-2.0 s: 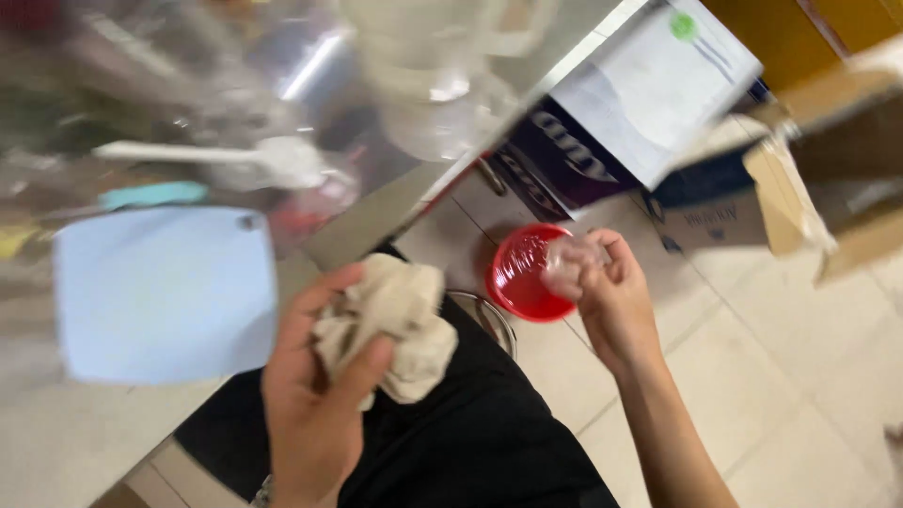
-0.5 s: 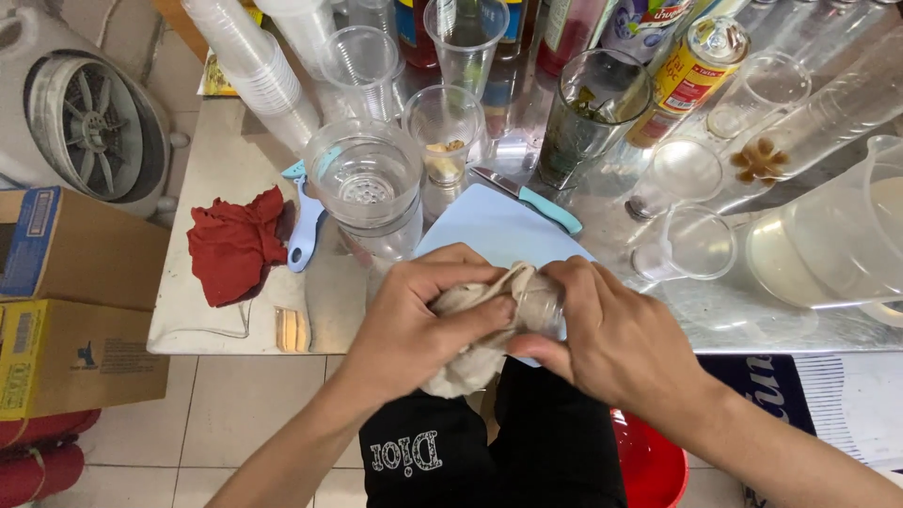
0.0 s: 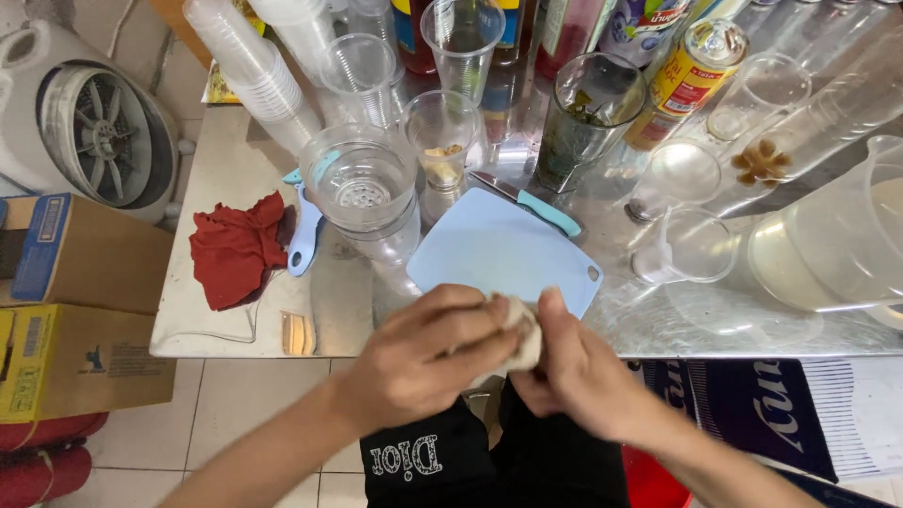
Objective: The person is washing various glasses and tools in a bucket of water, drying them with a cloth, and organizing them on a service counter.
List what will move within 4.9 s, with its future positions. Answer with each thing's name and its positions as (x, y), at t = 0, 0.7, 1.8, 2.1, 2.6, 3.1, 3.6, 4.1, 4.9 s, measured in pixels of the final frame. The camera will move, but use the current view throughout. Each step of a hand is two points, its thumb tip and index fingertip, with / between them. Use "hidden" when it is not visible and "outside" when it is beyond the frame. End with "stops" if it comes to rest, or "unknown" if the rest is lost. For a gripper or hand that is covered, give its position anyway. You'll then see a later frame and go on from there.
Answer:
beige cloth: (511, 336) (470, 281) (475, 309) (431, 307) (354, 307) (345, 302) (307, 287) (356, 240) (501, 268)
small clear shaker cap: (533, 300) (523, 286) (494, 290) (504, 280) (473, 250) (450, 237) (416, 219) hidden hidden
clear shaker strainer lid: (358, 178) (358, 178) (358, 178) (358, 178) (358, 178) (352, 179) (364, 122) (490, 191) (512, 255)
left hand: (515, 359)/(513, 332) (471, 293)/(466, 257) (468, 263)/(492, 287) (416, 278)/(435, 278) (327, 292)/(345, 288) (317, 290)/(337, 281) (269, 272)/(295, 260) (300, 246)/(334, 207) (486, 218)/(507, 219)
right hand: (541, 295)/(542, 383) (533, 293)/(515, 247) (486, 311)/(463, 308) (508, 284)/(489, 270) (468, 237)/(484, 195) (368, 234)/(373, 217) (389, 156)/(398, 173) (552, 119)/(508, 149) (549, 112)/(491, 168)

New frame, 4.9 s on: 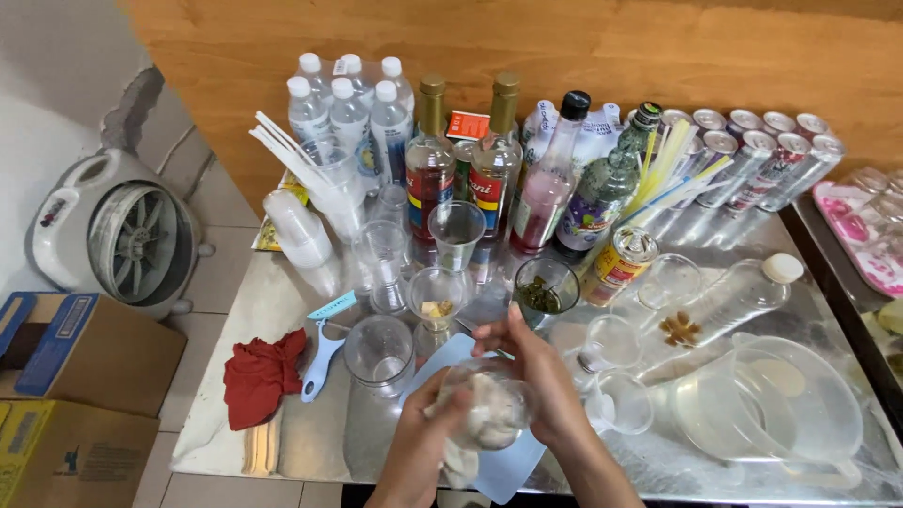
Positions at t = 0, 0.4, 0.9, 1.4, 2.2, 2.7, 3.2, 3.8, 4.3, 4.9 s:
beige cloth: (477, 421) (462, 392) (489, 384) (468, 406) (437, 408) (454, 374) (433, 419) (470, 414) (436, 433) (444, 392)
clear shaker strainer lid: (487, 404) (475, 384) (497, 367) (489, 372) (480, 369) (473, 344) (475, 389) (489, 390) (484, 414) (505, 393)
left hand: (468, 387)/(484, 380) (498, 414)/(480, 363) (486, 407)/(502, 377) (497, 389)/(503, 361) (464, 435)/(467, 371) (470, 397)/(481, 364) (457, 438)/(466, 382) (477, 434)/(484, 403) (467, 382)/(476, 406) (463, 406)/(431, 368)
right hand: (514, 307)/(475, 336) (561, 349)/(488, 366) (509, 321)/(496, 325) (511, 355)/(492, 340) (467, 428)/(471, 324) (507, 426)/(490, 302) (471, 431)/(467, 357) (472, 438)/(481, 342) (480, 454)/(472, 396) (529, 363)/(482, 378)

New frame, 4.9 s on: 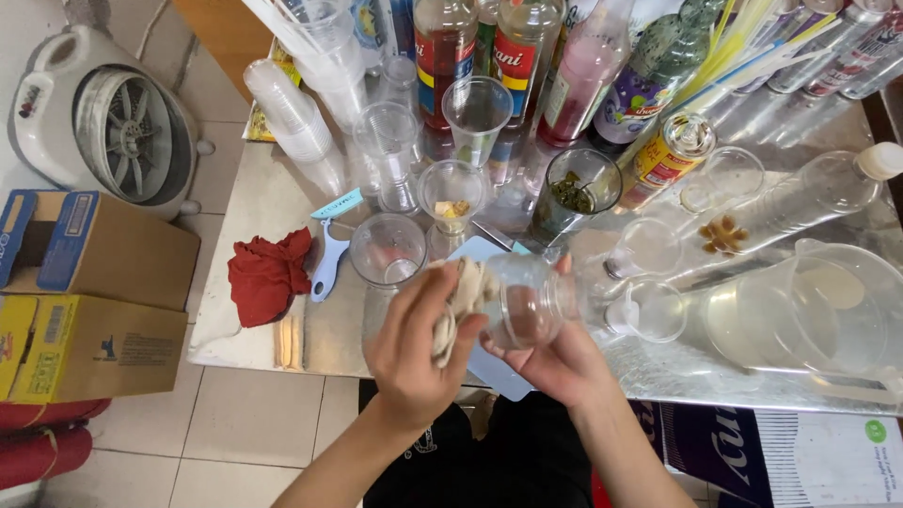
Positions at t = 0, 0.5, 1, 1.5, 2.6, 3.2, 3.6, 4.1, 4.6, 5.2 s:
beige cloth: (460, 299) (502, 337) (502, 292) (474, 322) (469, 349) (362, 369) (346, 328) (371, 319) (320, 321) (439, 446)
clear shaker strainer lid: (525, 301) (498, 287) (523, 315) (513, 298) (513, 346) (522, 274) (506, 275) stops
tall clear shaker cup: (388, 251) (388, 251) (388, 251) (388, 251) (388, 251) (388, 251) (388, 251) (387, 256) (392, 285) (637, 408)
left hand: (481, 315)/(446, 273) (518, 362)/(536, 369) (487, 262)/(513, 267) (508, 380)/(468, 308) (456, 301)/(478, 311) (278, 351)/(330, 344) (373, 309)/(356, 275) (376, 291)/(374, 294) (365, 317)/(362, 339) (408, 435)/(412, 419)
right hand: (554, 269)/(501, 284) (540, 283)/(511, 290) (580, 294)/(551, 302) (550, 300)/(530, 312) (566, 321)/(541, 326) (542, 285)/(525, 285) (485, 305)/(488, 308) (466, 318)/(471, 278) (429, 208)/(347, 245) (738, 351)/(610, 317)

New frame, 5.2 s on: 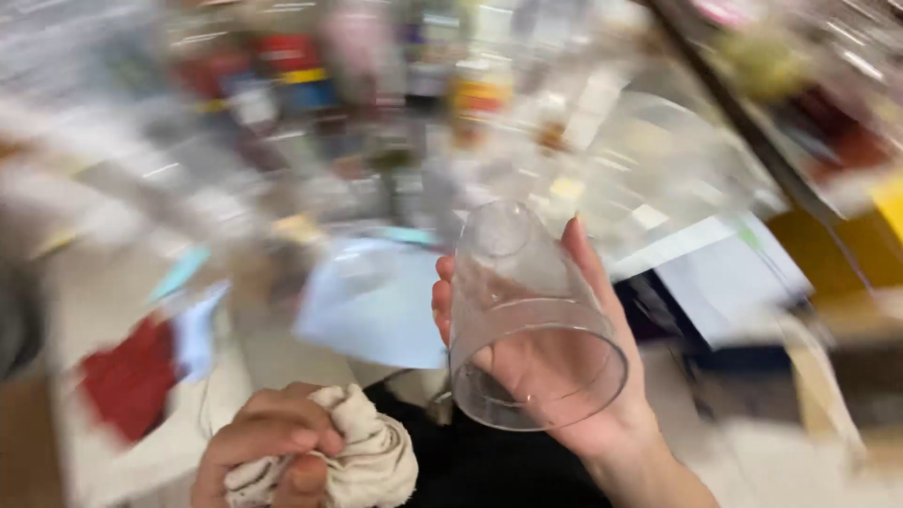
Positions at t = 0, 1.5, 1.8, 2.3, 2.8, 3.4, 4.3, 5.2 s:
beige cloth: (346, 452) (728, 434) (673, 391) (784, 413) (774, 436) (383, 401) (255, 288) (293, 273)
tall clear shaker cup: (525, 322) outside (897, 419) (825, 408) (735, 353) (394, 332) (265, 262) (307, 266)
left hand: (304, 458)/(306, 438) (730, 405)/(701, 386) (673, 381)/(659, 342) (785, 447)/(786, 383) outside/(811, 332) (425, 405)/(434, 359) (284, 315)/(258, 272) (347, 337)/(273, 216)
right hand: (583, 226)/(468, 247) outside outside outside/(845, 374) (857, 343)/(749, 286) (509, 338)/(398, 211) (286, 244)/(258, 225) (311, 264)/(291, 226)

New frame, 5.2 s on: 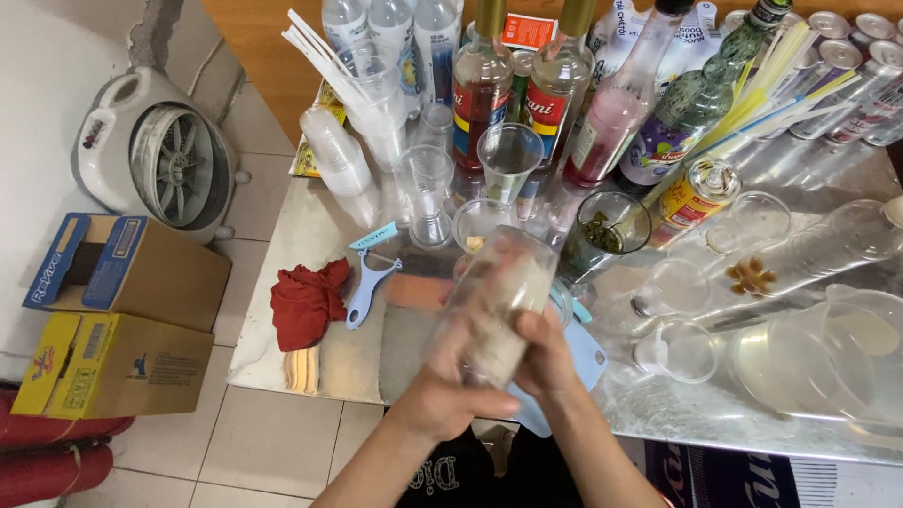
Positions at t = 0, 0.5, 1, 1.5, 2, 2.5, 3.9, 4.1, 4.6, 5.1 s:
beige cloth: (501, 317) (394, 361) (445, 219) (372, 305) (357, 300) (360, 242) (373, 345) (366, 338) (343, 341) (427, 380)
tall clear shaker cup: (494, 308) (513, 268) (475, 321) (437, 326) (432, 296) (460, 314) (442, 328) (436, 329) (431, 340) (424, 333)
left hand: (520, 390)/(507, 268) (403, 384)/(372, 333) (425, 219)/(460, 177) (422, 300)/(387, 262) (423, 291)/(365, 250) (359, 252)/(375, 203) (432, 387)/(396, 302) (415, 366)/(388, 299) (393, 374)/(347, 310) (492, 415)/(444, 368)
right hand: (515, 316)/(493, 268) (561, 239)/(523, 225) (475, 314)/(488, 214) (467, 282)/(472, 261) (461, 333)/(470, 272) (499, 317)/(485, 275) (447, 330)/(451, 293) (420, 382)/(451, 285) (435, 376)/(446, 301) (452, 374)/(427, 320)

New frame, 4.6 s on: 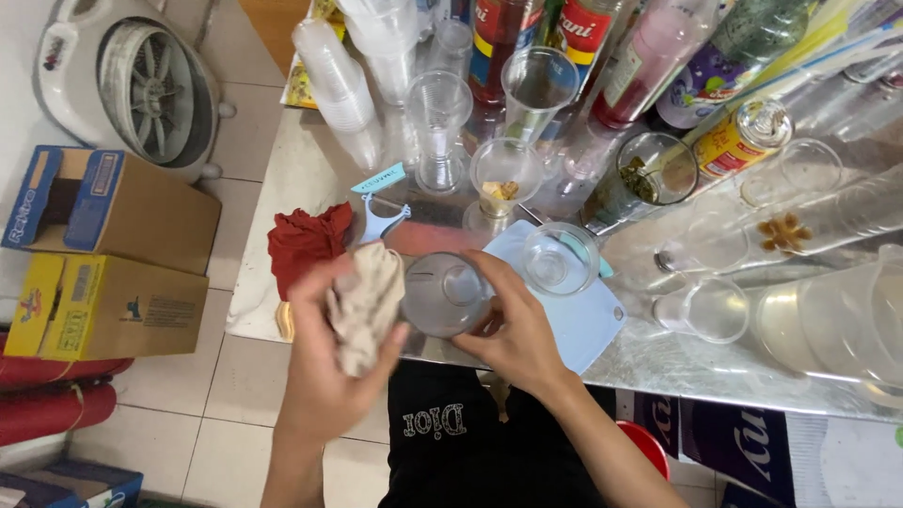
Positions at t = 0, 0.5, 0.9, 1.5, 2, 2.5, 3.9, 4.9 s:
beige cloth: (367, 303) (458, 345) (427, 354) (432, 274) (442, 271) stops
clear shaker strainer lid: (560, 260) (560, 260) (560, 260) (560, 260) (560, 260) (560, 260) (498, 250) (509, 260)
tall clear shaker cup: (447, 294) (438, 285) (428, 305) (532, 319) (616, 383) (632, 357) (596, 285) (602, 296)
light blue cutting board: (556, 296) (556, 296) (556, 296) (556, 296) (575, 296) (579, 304) (550, 298) (550, 298)
left hand: (412, 332)/(360, 262) (515, 374)/(459, 322) (462, 372)/(439, 331) (446, 289)/(431, 242) (500, 342)/(503, 263) (532, 362)/(493, 297) (513, 288)/(457, 221) (520, 295)/(465, 223)
right hand: (452, 331)/(465, 252) (467, 328)/(442, 272) (431, 360)/(440, 274) (502, 355)/(556, 269) (569, 416)/(631, 344) (588, 382)/(658, 322) (552, 325)/(628, 256) (570, 324)/(650, 267)

